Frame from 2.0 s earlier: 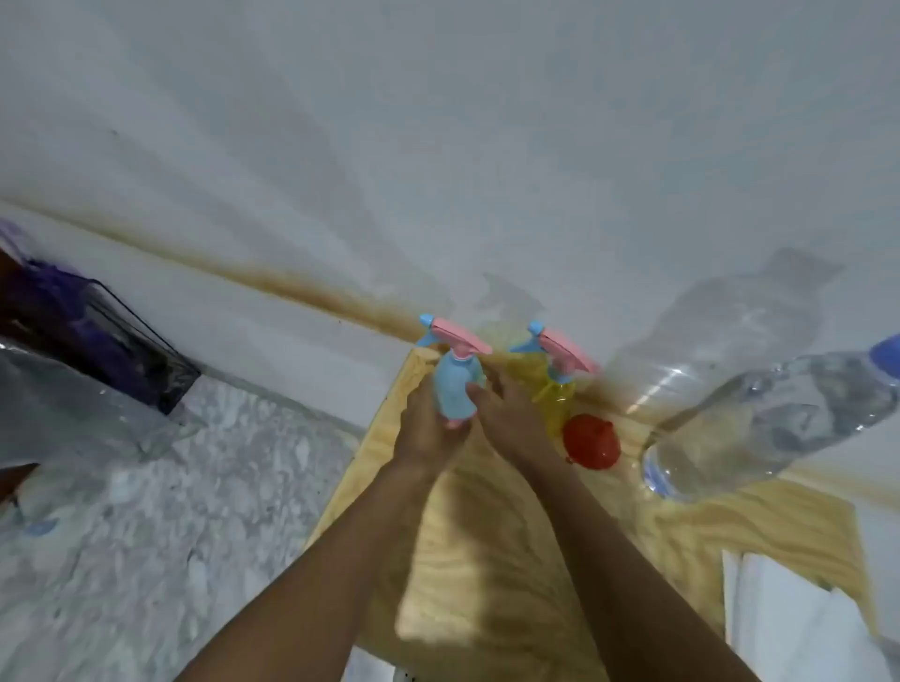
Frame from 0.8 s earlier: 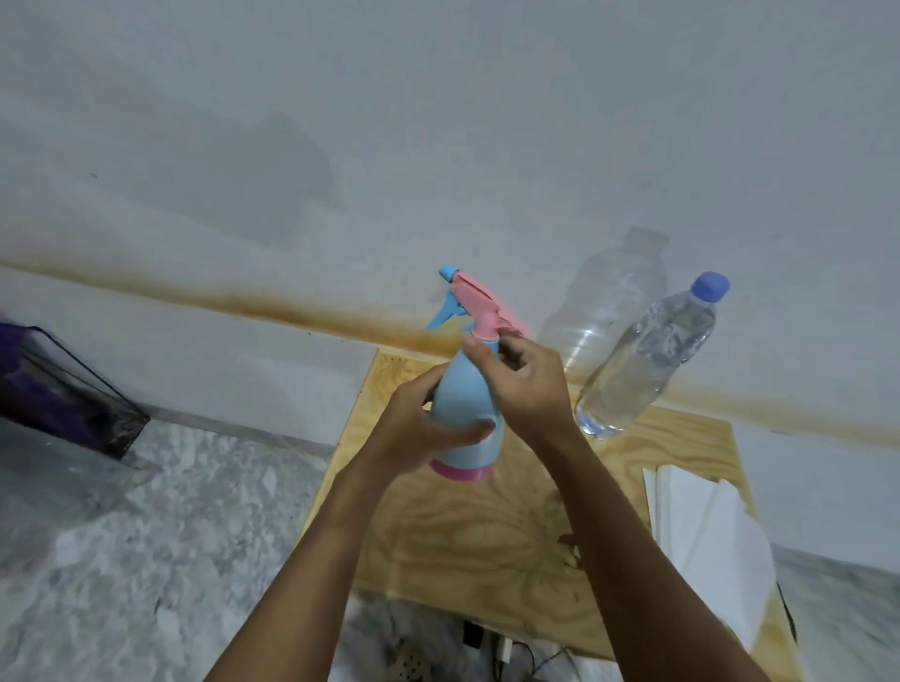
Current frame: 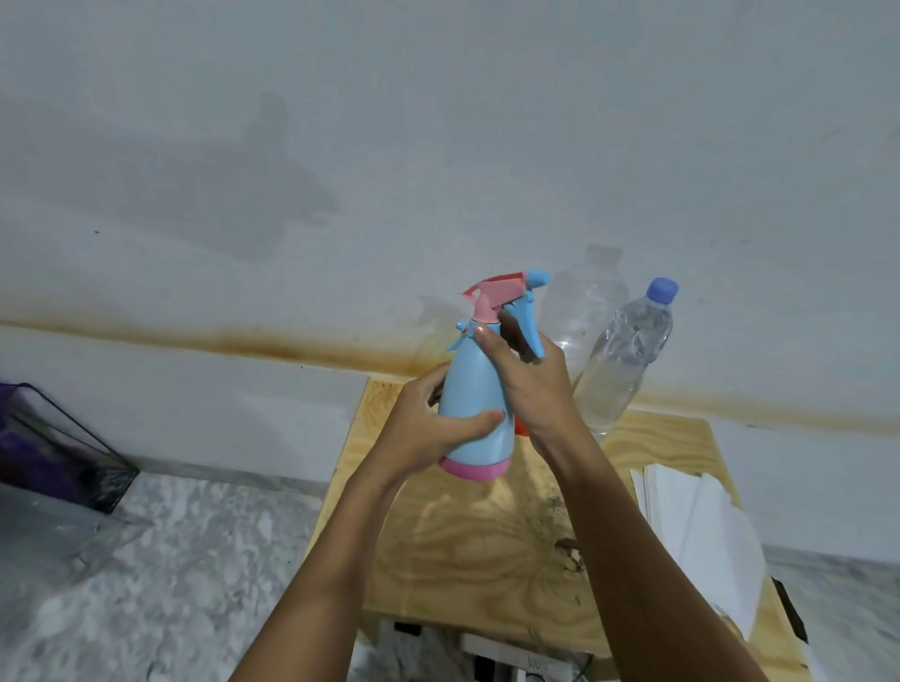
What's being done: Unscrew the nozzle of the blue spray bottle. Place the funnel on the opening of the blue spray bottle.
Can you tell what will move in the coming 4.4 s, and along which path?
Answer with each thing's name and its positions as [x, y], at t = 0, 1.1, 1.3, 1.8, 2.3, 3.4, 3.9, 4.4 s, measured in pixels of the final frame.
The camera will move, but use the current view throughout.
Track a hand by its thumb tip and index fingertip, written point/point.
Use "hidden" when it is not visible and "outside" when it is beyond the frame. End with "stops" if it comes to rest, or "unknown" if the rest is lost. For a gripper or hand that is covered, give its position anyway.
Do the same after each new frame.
blue spray bottle: [475, 405] [468, 439] [471, 462] [479, 492] [486, 488] [487, 498] stops
pink and blue spray nozzle: [501, 295] [580, 267] [626, 284] [547, 442] [536, 450] [550, 460] stops
red funnel: [520, 426] [520, 426] [520, 426] [520, 426] [520, 426] [523, 439] [512, 436] [499, 447]
left hand: [499, 410]/[485, 372] [498, 462]/[466, 410] [501, 484]/[465, 440] [511, 503]/[468, 465] [509, 492]/[486, 454] [514, 471]/[493, 410] [491, 427]/[479, 440] [478, 431]/[474, 456]
right hand: [474, 328]/[474, 323] [575, 299]/[555, 296] [624, 313]/[601, 313] [549, 447]/[541, 468] [547, 463]/[545, 472] [550, 410]/[540, 411] [541, 426]/[532, 414] [524, 431]/[511, 448]

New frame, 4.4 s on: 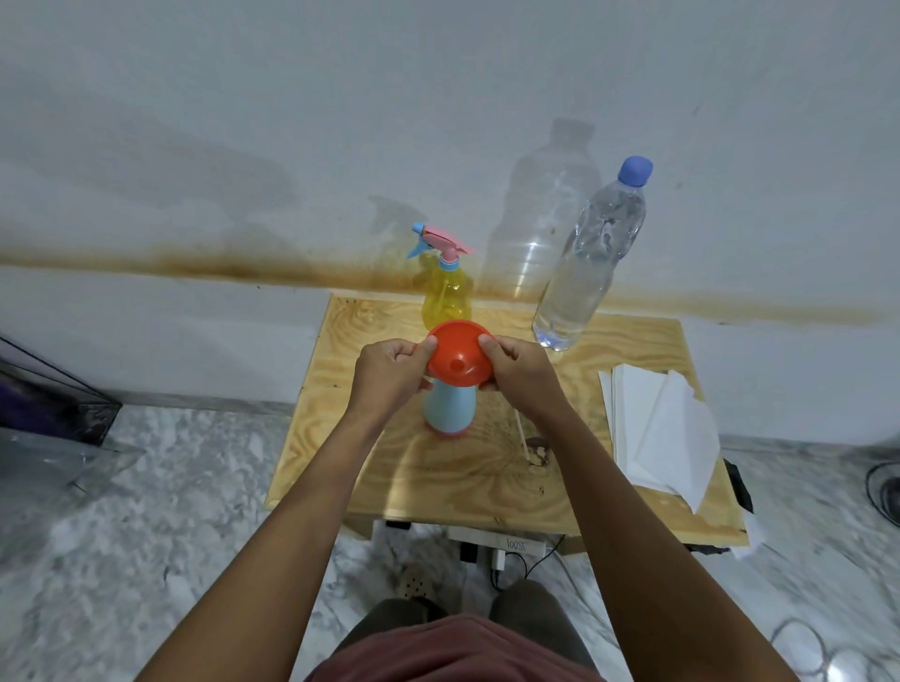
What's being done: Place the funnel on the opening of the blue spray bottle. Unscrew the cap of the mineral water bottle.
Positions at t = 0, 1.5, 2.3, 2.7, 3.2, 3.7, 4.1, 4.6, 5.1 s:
clear mineral water bottle: [591, 264] [596, 258] [606, 321] [612, 328] [619, 332] [617, 333] [618, 334] [615, 333] [619, 327]
blue bottle cap: [634, 172] [641, 165] [657, 232] [670, 243] [697, 236] [703, 232] [704, 236] [701, 234] [663, 378]
left hand: [434, 337]/[432, 363] [629, 227]/[606, 192] [638, 293]/[619, 253] [643, 305]/[622, 260] [680, 297]/[652, 261] [669, 298]/[659, 265] [685, 294]/[643, 261] [681, 297]/[646, 265] [673, 298]/[643, 260]
right hand: [484, 335]/[472, 354] [586, 252]/[620, 220] [602, 319]/[640, 280] [687, 291]/[686, 270] [646, 238]/[659, 240] [645, 246]/[664, 235] [653, 255]/[639, 231] [652, 249]/[644, 231] [637, 385]/[644, 365]

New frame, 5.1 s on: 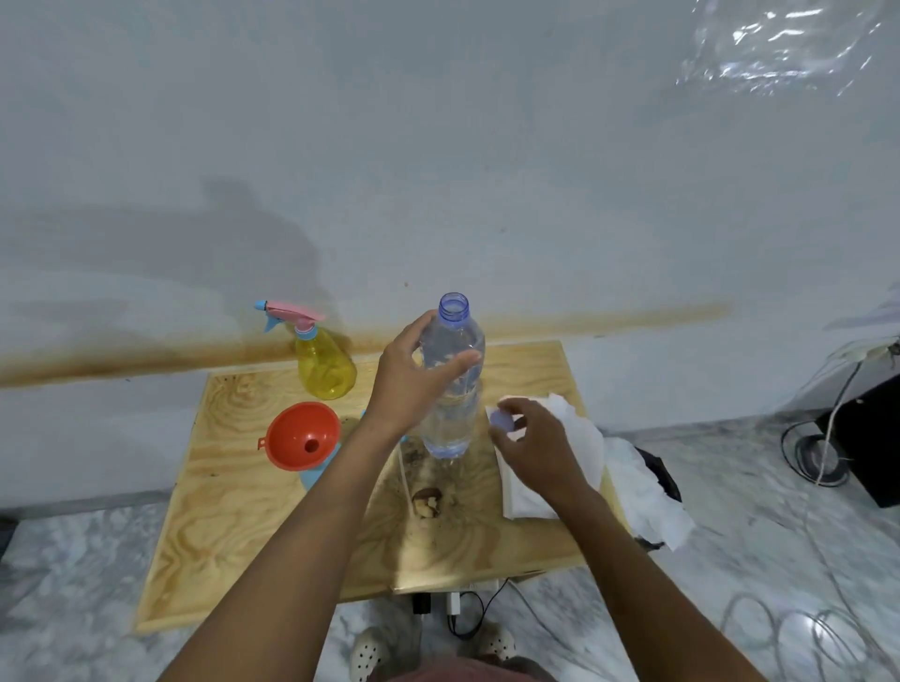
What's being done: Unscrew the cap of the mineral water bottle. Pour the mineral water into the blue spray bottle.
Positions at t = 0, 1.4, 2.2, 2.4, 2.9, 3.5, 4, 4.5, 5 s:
clear mineral water bottle: [451, 380] [448, 376] [428, 400] [416, 435] [423, 493] [433, 518] [437, 520] stops
blue bottle cap: [502, 420] [463, 490] stops
left hand: [479, 350]/[457, 314] [451, 352]/[440, 317] [273, 427]/[258, 413] [271, 435]/[268, 422] [271, 436]/[281, 429] stops
right hand: [491, 427]/[499, 405] [432, 370]/[463, 330] [402, 378]/[432, 303] [375, 412]/[394, 335] [366, 461]/[366, 397] [360, 478]/[358, 423] [365, 475]/[361, 423] [361, 479]/[353, 430] [361, 476]/[352, 431]

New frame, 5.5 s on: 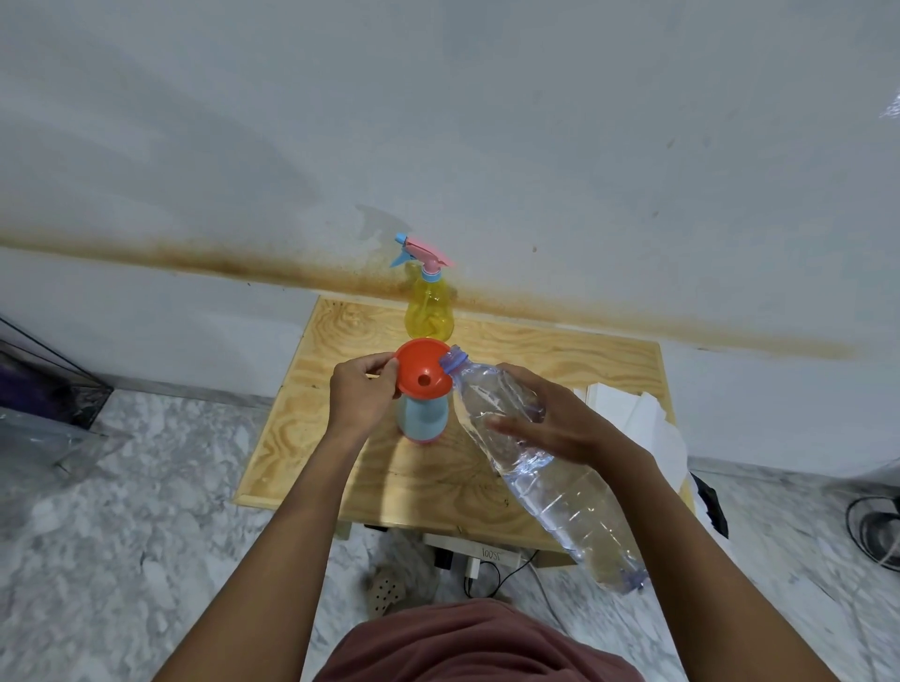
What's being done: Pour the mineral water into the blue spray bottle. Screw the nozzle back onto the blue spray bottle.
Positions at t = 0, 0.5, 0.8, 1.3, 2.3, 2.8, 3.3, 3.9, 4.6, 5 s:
pink and blue spray nozzle: [477, 379] [477, 379] [477, 379] [477, 379] [477, 379] [477, 379] [477, 379] [476, 377] [485, 324] [497, 264]
red funnel: [423, 368] [424, 370] [424, 370] [424, 371] [433, 373] [479, 417] [457, 440] stops
clear mineral water bottle: [543, 470] [572, 369] [571, 325] [573, 316] stops
left hand: [393, 361]/[399, 357] [393, 362]/[398, 358] [393, 362]/[399, 359] [392, 362]/[396, 357] [387, 383]/[395, 360] [427, 399]/[423, 372] [419, 401]/[410, 372] [416, 403]/[408, 370] [430, 421]/[412, 378] [430, 421]/[410, 375]
right hand: [489, 417]/[491, 365] [565, 333]/[597, 281] [554, 304]/[602, 270] [559, 298]/[612, 272] [461, 364]/[456, 356] [509, 426]/[504, 423] [487, 455]/[486, 452] [481, 390]/[495, 382] [489, 336]/[493, 321] [491, 290]/[482, 271]

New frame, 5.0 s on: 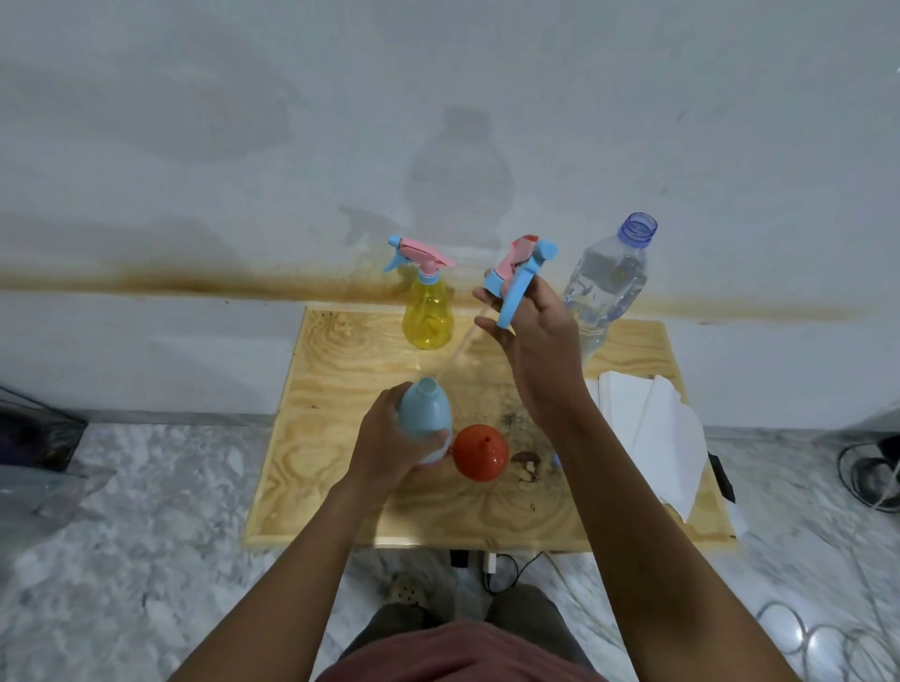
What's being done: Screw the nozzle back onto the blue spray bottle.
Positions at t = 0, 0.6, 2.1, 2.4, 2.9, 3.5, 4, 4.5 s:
blue spray bottle: [425, 416] [411, 418] [401, 408] [402, 406] [403, 413] [414, 428] [422, 409] [441, 424]
pink and blue spray nozzle: [517, 266] [458, 289] [411, 299] [409, 292] [404, 318] [406, 330] [407, 318] [404, 315]
left hand: [448, 435]/[420, 387] [439, 433]/[419, 379] [430, 409]/[408, 353] [435, 408]/[411, 354] [433, 415]/[415, 363] [441, 434]/[430, 385] [448, 421]/[423, 359] [441, 439]/[428, 382]
right hand: [510, 293]/[496, 272] [459, 312]/[447, 291] [395, 340]/[409, 324] [403, 334]/[402, 322] [395, 350]/[396, 332] [409, 358]/[391, 338] [403, 343]/[414, 328] [380, 346]/[379, 321]

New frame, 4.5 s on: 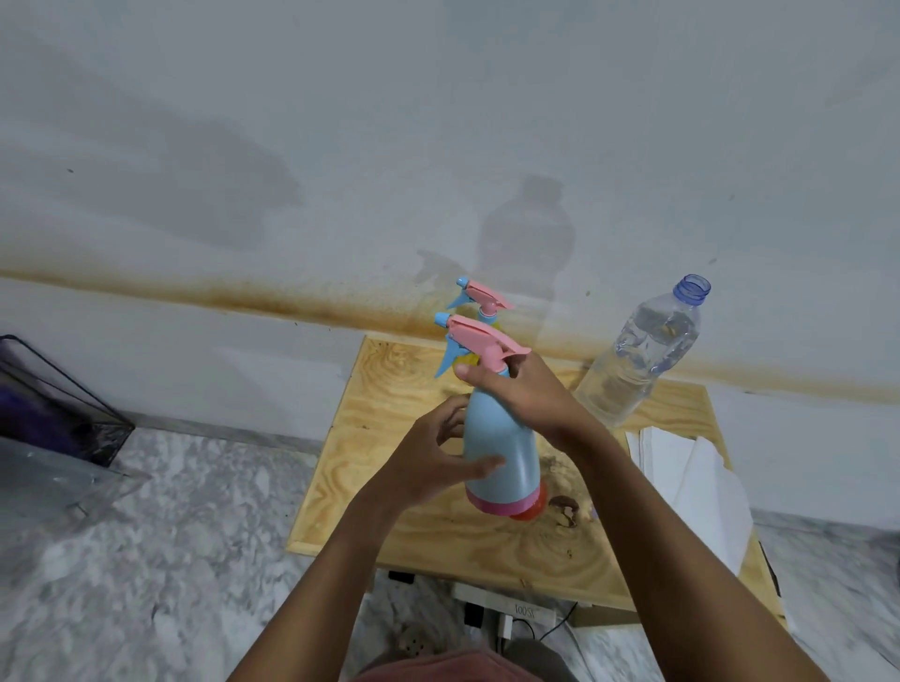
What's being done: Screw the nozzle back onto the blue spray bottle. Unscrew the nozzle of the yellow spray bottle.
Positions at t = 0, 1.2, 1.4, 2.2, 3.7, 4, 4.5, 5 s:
blue spray bottle: [501, 444] [511, 487] [510, 487] [447, 419] [408, 344] stops
pink and blue spray nozzle: [480, 342] [459, 409] [457, 410] [445, 353] [401, 295] stops
yellow spray bottle: [468, 361] [468, 361] [468, 361] [468, 361] [458, 389] [462, 428] [457, 446] [461, 435]
pink and blue spray nozzle: [482, 295] [482, 295] [482, 295] [482, 295] [472, 318] [474, 331] [453, 335] [485, 318]
left hand: [498, 460]/[489, 407] [417, 486]/[375, 451] [417, 487]/[375, 449] [475, 428]/[445, 391] [487, 413]/[450, 360] [492, 438]/[458, 383] [486, 450]/[468, 398] [491, 434]/[474, 385]
right hand: [457, 365]/[456, 345] [443, 401]/[443, 418] [442, 401]/[443, 421] [434, 364]/[439, 353] [467, 348]/[471, 343] [461, 365]/[472, 357] [459, 366]/[446, 347] [469, 352]/[468, 339]

